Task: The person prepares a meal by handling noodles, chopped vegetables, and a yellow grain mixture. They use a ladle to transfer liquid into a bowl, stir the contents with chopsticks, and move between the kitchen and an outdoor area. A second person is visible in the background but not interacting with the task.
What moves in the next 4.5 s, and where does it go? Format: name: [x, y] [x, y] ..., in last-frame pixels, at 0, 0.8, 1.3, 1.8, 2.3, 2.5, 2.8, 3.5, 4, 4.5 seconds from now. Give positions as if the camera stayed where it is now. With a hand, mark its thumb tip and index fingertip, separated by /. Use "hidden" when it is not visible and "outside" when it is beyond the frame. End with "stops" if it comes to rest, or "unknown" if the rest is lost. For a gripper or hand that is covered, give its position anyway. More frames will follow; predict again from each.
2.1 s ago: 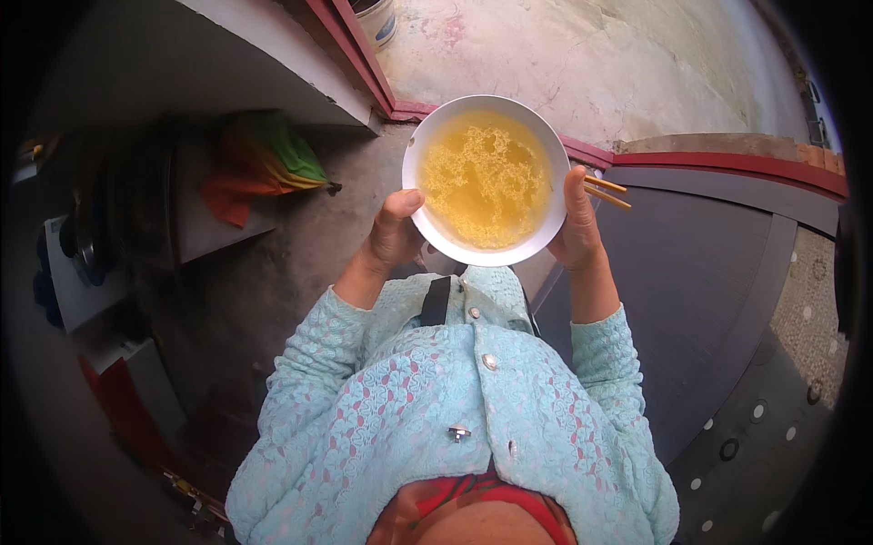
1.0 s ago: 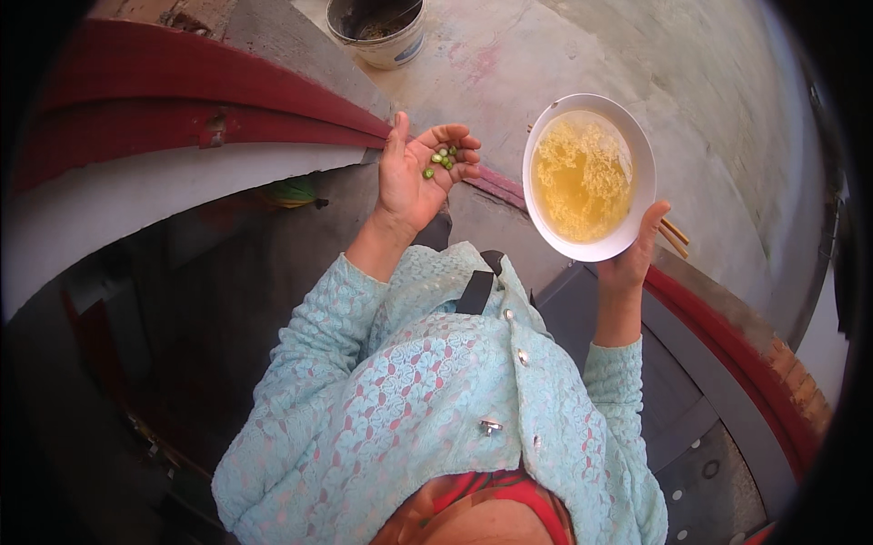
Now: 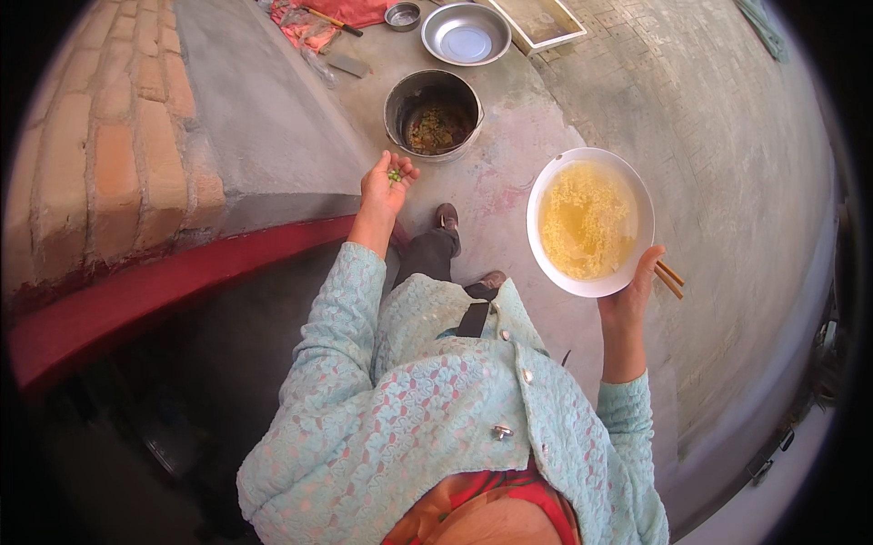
white bowl of yellow grain: [591, 222] [517, 71] [471, 76] [452, 87] [438, 88] [433, 89] [433, 87] [436, 84] [438, 81] [428, 82]
pair of wooden chopsticks: [662, 272] [603, 79] [574, 48] [536, 8] [501, 18] [503, 33] [507, 34] [512, 28] [505, 11] [507, 29]
left hand: [383, 153]/[394, 157] [453, 74]/[485, 71] [433, 98]/[444, 80] [411, 107]/[427, 91] [394, 106]/[413, 91] [386, 108]/[406, 91] [384, 104]/[406, 86] unknown
right hand: [661, 247]/[621, 219] [587, 59]/[543, 66] [571, 25]/[536, 41] outside/[529, 5] outside/[498, 20] [510, 5]/[502, 36] [507, 5]/[498, 32] [508, 1]/[502, 27] outside/[499, 14] outside/[502, 27]

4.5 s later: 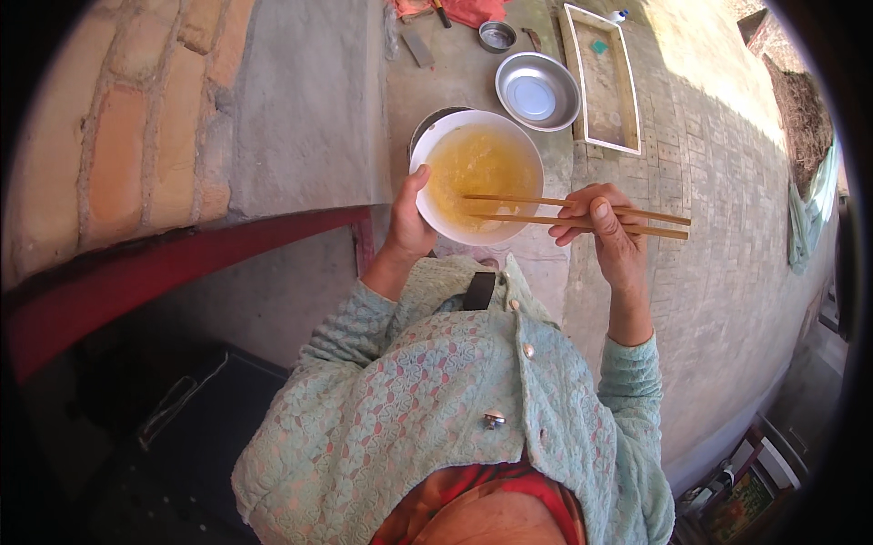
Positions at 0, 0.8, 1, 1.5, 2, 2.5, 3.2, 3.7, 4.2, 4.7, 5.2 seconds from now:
white bowl of yellow grain: [477, 178] [483, 174] [485, 173] [491, 179] [492, 182] [486, 183] [471, 165] [472, 151] [481, 135] [482, 135] [471, 138]
pair of wooden chopsticks: [578, 214] [613, 201] [567, 213] [624, 204] [576, 217] [623, 203] [595, 162] [577, 150] [597, 176] [601, 195] [605, 216]
right hand: [607, 196]/[577, 202] [633, 190]/[604, 191] [608, 197]/[579, 200] [640, 192]/[611, 195] [614, 203]/[583, 204] [634, 192]/[606, 196] [617, 153]/[589, 159] [621, 138]/[595, 146] [647, 177]/[629, 178] [643, 202]/[629, 202] [642, 225]/[630, 224]

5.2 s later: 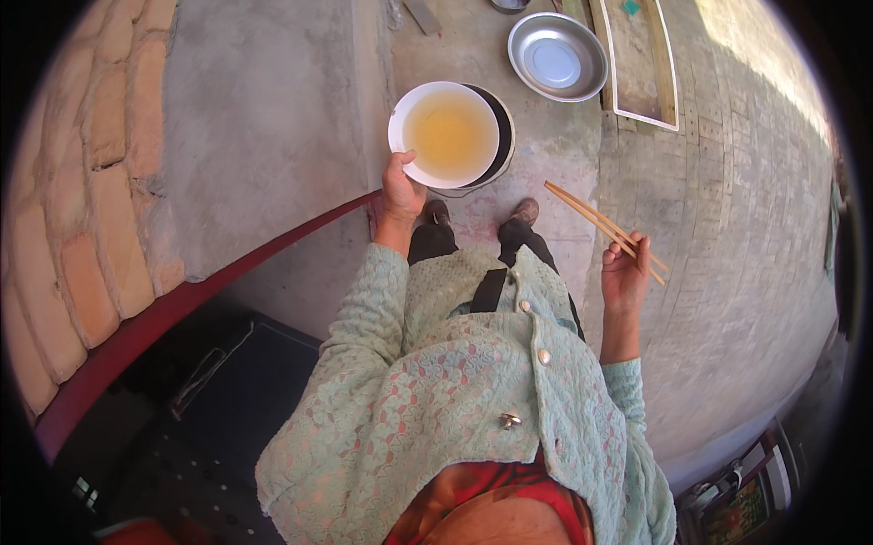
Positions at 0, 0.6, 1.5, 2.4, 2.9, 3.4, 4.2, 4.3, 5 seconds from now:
white bowl of yellow grain: [443, 135] [443, 139] [432, 140] stops
pair of wooden chopsticks: [606, 226] [613, 246] hidden [610, 242] [609, 242] [606, 243] [603, 242] [603, 242] [597, 238]
left hand: [409, 150]/[418, 132] [413, 151]/[417, 137] [404, 151]/[407, 138] [398, 149]/[400, 134] [397, 148]/[400, 131] stops
right hand: [650, 241]/[635, 239] [648, 262]/[637, 259] unknown

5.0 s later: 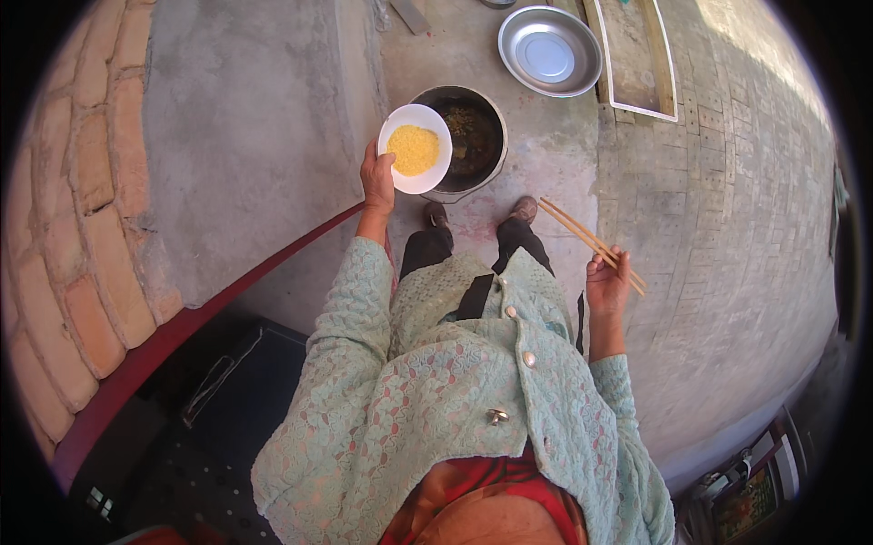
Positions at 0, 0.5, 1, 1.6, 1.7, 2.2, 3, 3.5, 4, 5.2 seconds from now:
white bowl of yellow grain: [415, 149] [422, 154] [422, 158] [421, 160] [421, 160] [417, 163] [411, 162] [411, 166] [409, 165] [405, 175]
pair of wooden chopsticks: [593, 241] [553, 186] [531, 165] [530, 156] [533, 157] [535, 159] [543, 158] [542, 165] [513, 189] [481, 204]
left hand: [389, 154]/[387, 136] [393, 161]/[393, 141] [392, 164]/[396, 146] [392, 165]/[396, 146] [392, 165]/[395, 147] [389, 169]/[390, 149] [382, 171]/[384, 150] [382, 173]/[385, 154] [377, 181]/[383, 162] [360, 195]/[375, 171]
right hand: [630, 254]/[615, 251] [595, 186]/[567, 180] [560, 160]/[538, 160] [549, 145]/[536, 150] [551, 148]/[539, 153] [566, 151]/[548, 155] [583, 155]/[565, 158] [576, 162]/[561, 165] [539, 179]/[519, 183] [495, 214]/[486, 209]

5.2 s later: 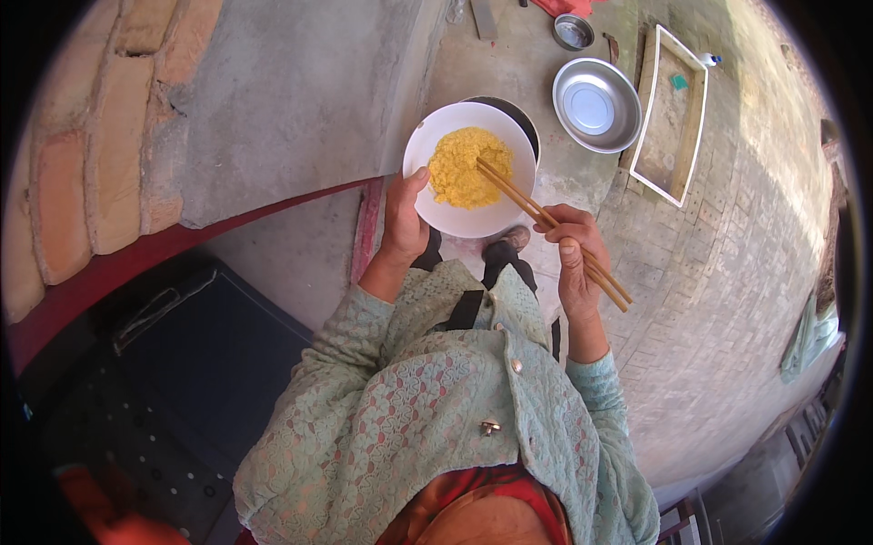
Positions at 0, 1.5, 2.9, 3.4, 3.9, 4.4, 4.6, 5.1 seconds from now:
white bowl of yellow grain: [469, 170] [471, 184] [422, 247] [350, 298] [311, 289] [247, 289] [223, 281] [175, 241]
pair of wooden chopsticks: [552, 228] [571, 211] [501, 203] [406, 256] [318, 260] [275, 250] [255, 235] [187, 189]
left hand: [420, 172]/[437, 154] [424, 197]/[429, 174] [384, 273]/[395, 255] [329, 321]/[331, 296] [296, 317]/[304, 297] [236, 319]/[243, 297] [213, 306]/[220, 284] [171, 262]/[177, 249]
right hand: [567, 242]/[550, 233] [626, 212]/[609, 205] [552, 166]/[536, 184] [441, 223]/[427, 238] [334, 226]/[328, 239] [283, 214]/[280, 230] [265, 207]/[259, 221] [190, 179]/[184, 189]

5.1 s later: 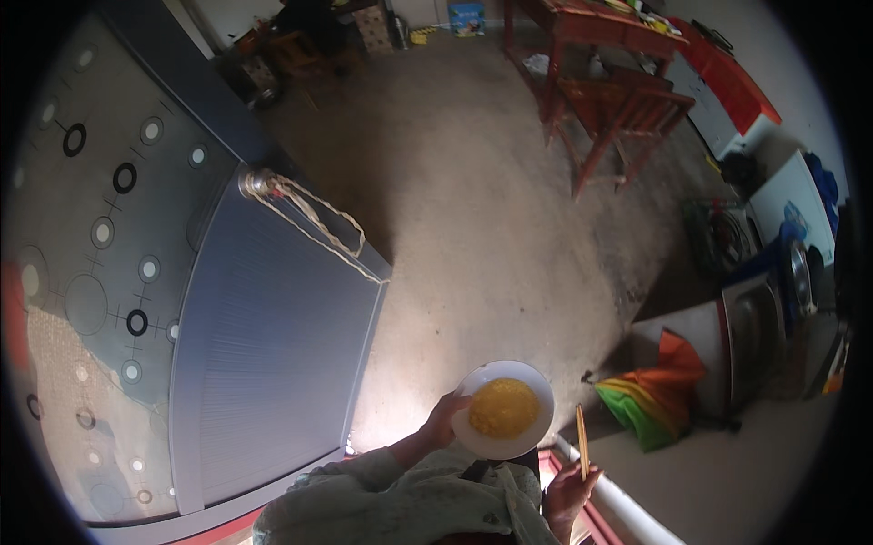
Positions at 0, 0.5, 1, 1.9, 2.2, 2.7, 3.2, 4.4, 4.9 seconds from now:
white bowl of yellow grain: [502, 410] [503, 247] [471, 151] [364, 79] [342, 98] [317, 102] [267, 78] [228, 91] [228, 92]
pair of wooden chopsticks: [582, 443] [597, 242] [426, 151] [330, 95] [314, 119] [296, 125] [252, 93] [214, 99] [212, 104]
left hand: [466, 405]/[480, 398] [470, 258]/[477, 248] [436, 151]/[444, 146] [346, 84]/[354, 85] [326, 106]/[331, 109] [313, 110]/[307, 115] [257, 83]/[259, 89] [220, 93]/[222, 98] [218, 96]/[223, 99]
right hand: [603, 470]/[594, 468] [629, 265]/[619, 262] [474, 150]/[451, 166] [450, 86]/[443, 92] [378, 63]/[375, 70] [400, 64]/[402, 70] [354, 53]/[355, 57] [267, 44]/[265, 48] [248, 50]/[247, 52]

